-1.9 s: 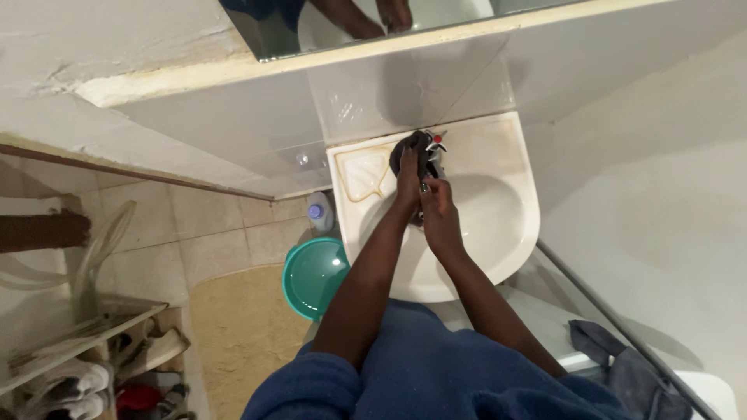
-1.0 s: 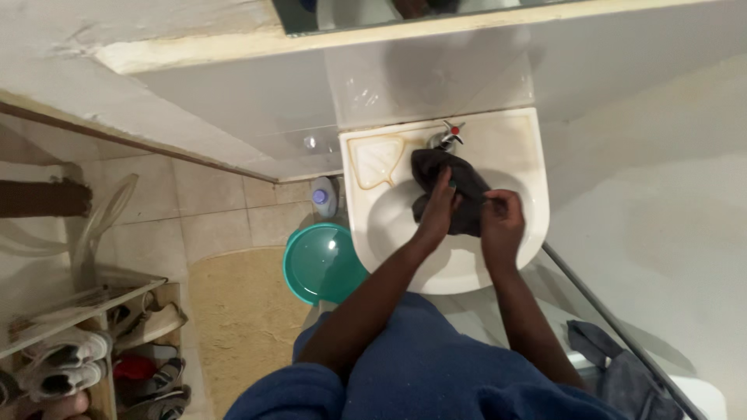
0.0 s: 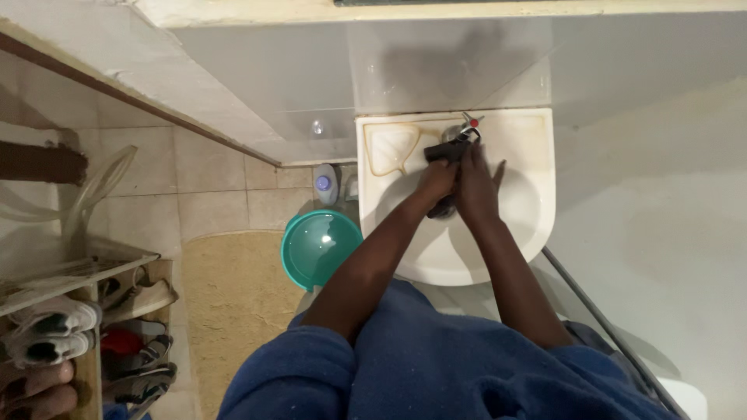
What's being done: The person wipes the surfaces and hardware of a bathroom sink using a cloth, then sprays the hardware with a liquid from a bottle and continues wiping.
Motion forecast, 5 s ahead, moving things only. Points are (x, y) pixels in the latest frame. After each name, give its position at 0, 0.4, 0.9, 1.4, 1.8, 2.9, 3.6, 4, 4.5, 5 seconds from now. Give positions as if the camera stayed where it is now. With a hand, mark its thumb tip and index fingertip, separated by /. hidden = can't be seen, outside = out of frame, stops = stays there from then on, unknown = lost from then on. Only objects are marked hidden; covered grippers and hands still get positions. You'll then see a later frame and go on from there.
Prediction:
dark gray cloth: (447, 152) (439, 146) (445, 144) (450, 147) (439, 138) (455, 167) (470, 188) (474, 182) (474, 182) (462, 159)
left hand: (454, 162)/(456, 174) (442, 151)/(450, 154) (438, 125)/(453, 143) (435, 129)/(455, 146) (437, 130)/(455, 144) (431, 156)/(448, 167) (446, 162)/(461, 171) (442, 159)/(463, 171) (444, 161)/(464, 169) (455, 166)/(461, 165)
right hand: (459, 175)/(470, 144) (458, 159)/(465, 138) (460, 162)/(467, 142) (464, 163)/(466, 161) (452, 151)/(463, 136) (449, 193)/(469, 170) (453, 196)/(468, 172) (448, 195)/(472, 172) (452, 186)/(475, 166) (462, 181)/(477, 158)

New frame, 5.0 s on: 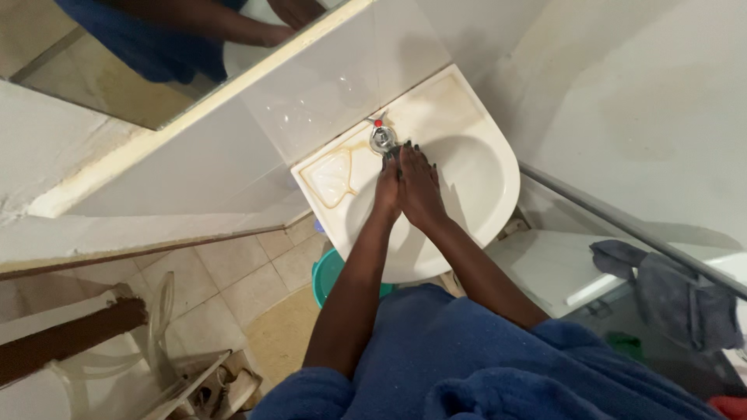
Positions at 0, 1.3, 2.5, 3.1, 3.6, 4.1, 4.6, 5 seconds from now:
dark gray cloth: (397, 156) (401, 179) (405, 216) (407, 200) (417, 191) (416, 182) (420, 183) (427, 179)
left hand: (398, 164)/(405, 159) (387, 187)/(396, 198) (381, 199)/(386, 188) (378, 189)/(375, 189) (381, 172)/(371, 165) (391, 197)/(397, 183) (385, 194)/(392, 172) (386, 190)/(393, 177)
right hand: (402, 178)/(407, 150) (395, 209)/(396, 178) (409, 213)/(401, 199) (410, 183)/(413, 186) (409, 148)/(411, 139) (415, 153)/(411, 149) (427, 178)/(411, 172) (437, 167)/(417, 171)

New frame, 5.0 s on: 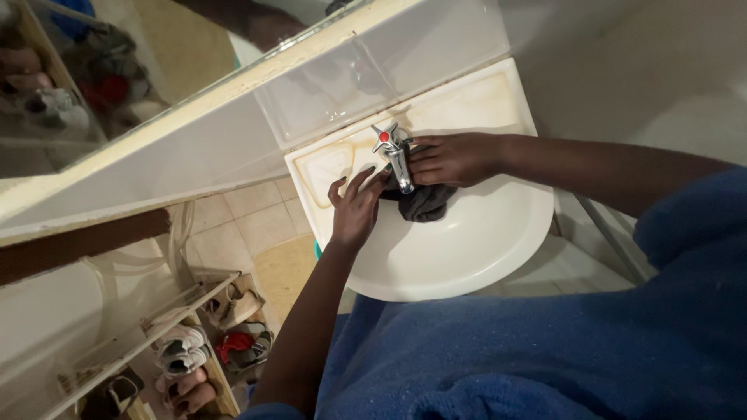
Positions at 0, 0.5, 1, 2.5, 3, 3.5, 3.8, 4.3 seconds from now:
dark gray cloth: (423, 194) (425, 190) (424, 195) (415, 222) (407, 229) (396, 204) (398, 195) (395, 164)
left hand: (374, 193)/(382, 184) (387, 187)/(392, 176) (365, 197)/(368, 189) (393, 211)/(400, 204) (400, 216)/(402, 206) (325, 218)/(327, 210) (317, 197)/(320, 185) (319, 201)/(316, 186)
right hand: (438, 181)/(411, 183) (442, 157)/(418, 165) (439, 174)/(421, 177) (440, 228)/(429, 205) (408, 249)/(409, 221) (373, 197)/(386, 189) (371, 166)/(382, 158) (383, 165)/(391, 156)

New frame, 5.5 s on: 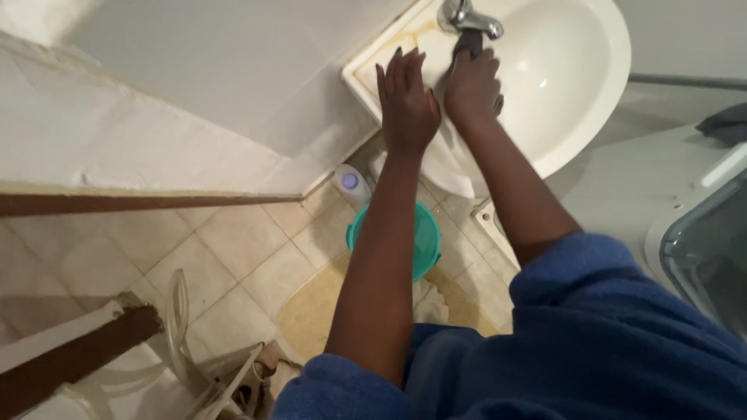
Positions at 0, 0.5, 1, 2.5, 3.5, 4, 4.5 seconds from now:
dark gray cloth: (469, 56) (472, 78) (473, 95) (463, 102) (471, 97) stops
left hand: (428, 89)/(422, 52) (438, 93)/(435, 52) (460, 105)/(446, 56) (443, 86)/(430, 39) (441, 95)/(432, 50) stops
right hand: (459, 65)/(465, 53) (461, 95)/(467, 84) (481, 85)/(482, 94) (454, 121)/(455, 114) (462, 107)/(466, 99) stops

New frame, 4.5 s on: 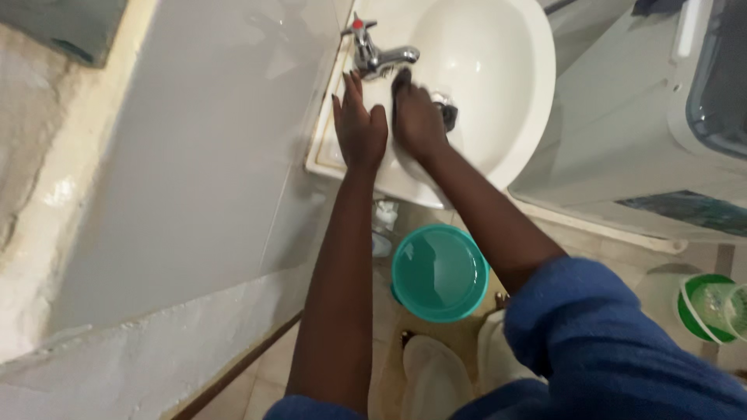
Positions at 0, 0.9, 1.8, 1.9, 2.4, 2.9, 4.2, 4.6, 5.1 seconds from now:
dark gray cloth: (404, 86) (415, 97) (393, 69) (391, 73) (377, 61) (383, 59) (406, 56) (402, 74) (403, 76)
left hand: (378, 111)/(346, 75) (377, 101)/(348, 60) (360, 104)/(338, 69) (356, 102)/(332, 71) (349, 107)/(330, 84) (349, 106)/(330, 81) (340, 126)/(339, 107) (344, 128)/(346, 115) (347, 124)/(349, 116)
right hand: (404, 103)/(405, 97) (399, 103)/(404, 94) (386, 93)/(376, 69) (382, 102)/(367, 81) (368, 88)/(352, 71) (375, 75)/(355, 67) (357, 13)/outside (352, 60)/(346, 48) (355, 74)/(352, 67)

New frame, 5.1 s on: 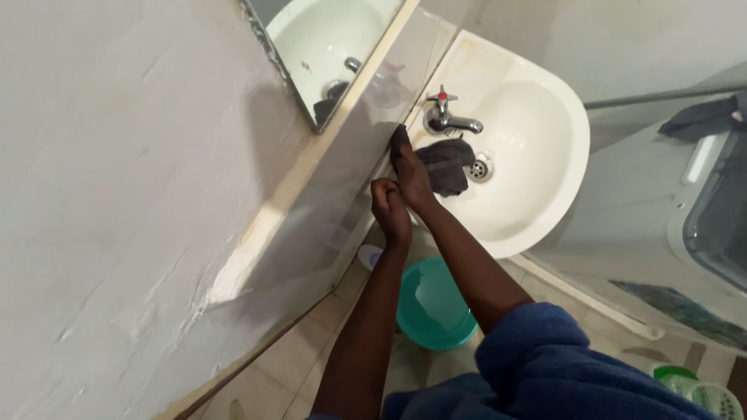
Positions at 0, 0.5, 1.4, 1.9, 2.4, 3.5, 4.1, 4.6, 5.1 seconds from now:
dark gray cloth: (439, 161) (441, 169) (438, 168) (476, 199) (485, 205) (438, 196) (433, 187) (435, 195) (420, 200)
left hand: (390, 192)/(394, 187) (388, 194)/(390, 191) (384, 188)/(387, 187) (452, 180)/(457, 173) (463, 175)/(461, 164) (395, 184)/(386, 168) (384, 202)/(380, 173) (383, 205)/(377, 175) (380, 211)/(373, 182)
right hand: (403, 151)/(400, 143) (403, 144)/(404, 122) (403, 169)/(398, 162) (489, 200)/(488, 192) (496, 198)/(487, 182) (393, 167)/(404, 139) (409, 130)/(408, 133) (396, 169)/(394, 146) (398, 171)/(396, 152)

